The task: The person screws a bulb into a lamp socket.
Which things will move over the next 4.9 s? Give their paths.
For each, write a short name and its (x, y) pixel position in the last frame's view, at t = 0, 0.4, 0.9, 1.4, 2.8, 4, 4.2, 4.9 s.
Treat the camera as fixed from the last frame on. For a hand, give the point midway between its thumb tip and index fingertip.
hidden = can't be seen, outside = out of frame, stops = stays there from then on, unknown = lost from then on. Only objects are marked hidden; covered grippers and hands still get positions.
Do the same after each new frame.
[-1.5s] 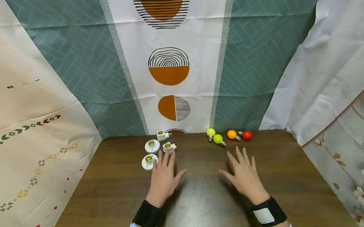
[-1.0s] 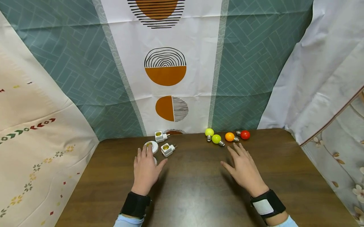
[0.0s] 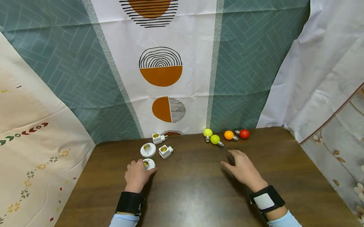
round white lamp socket: (147, 165) (151, 165) (165, 164) (178, 165) (183, 164) (189, 165) stops
yellow-green bulb: (216, 140) (216, 140) (216, 140) (216, 140) (219, 147) (197, 149) (195, 152) (195, 156)
left hand: (147, 168) (150, 168) (165, 164) (181, 165) (186, 166) (193, 165) stops
right hand: (223, 156) (222, 151) (215, 144) (209, 144) (216, 147) (194, 149) (192, 152) (193, 156)

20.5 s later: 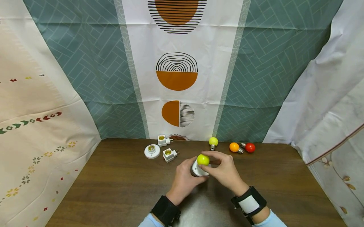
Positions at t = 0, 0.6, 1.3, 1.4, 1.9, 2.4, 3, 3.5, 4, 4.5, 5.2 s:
right hand: (200, 160) (201, 158) (200, 158) (200, 157) (200, 158) (200, 157) (201, 160) (201, 160) (201, 160) (202, 159) (208, 163)

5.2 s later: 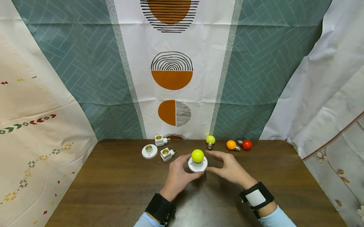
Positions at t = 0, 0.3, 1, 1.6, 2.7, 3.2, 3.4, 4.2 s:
round white lamp socket: (198, 164) (199, 165) (200, 168) (209, 162) (262, 148) (265, 153) (265, 153) (266, 155)
yellow-green bulb: (197, 156) (199, 156) (201, 161) (210, 154) (266, 140) (268, 145) (270, 146) (272, 149)
right hand: (205, 161) (204, 164) (199, 169) (208, 163) (261, 149) (264, 155) (265, 156) (268, 155)

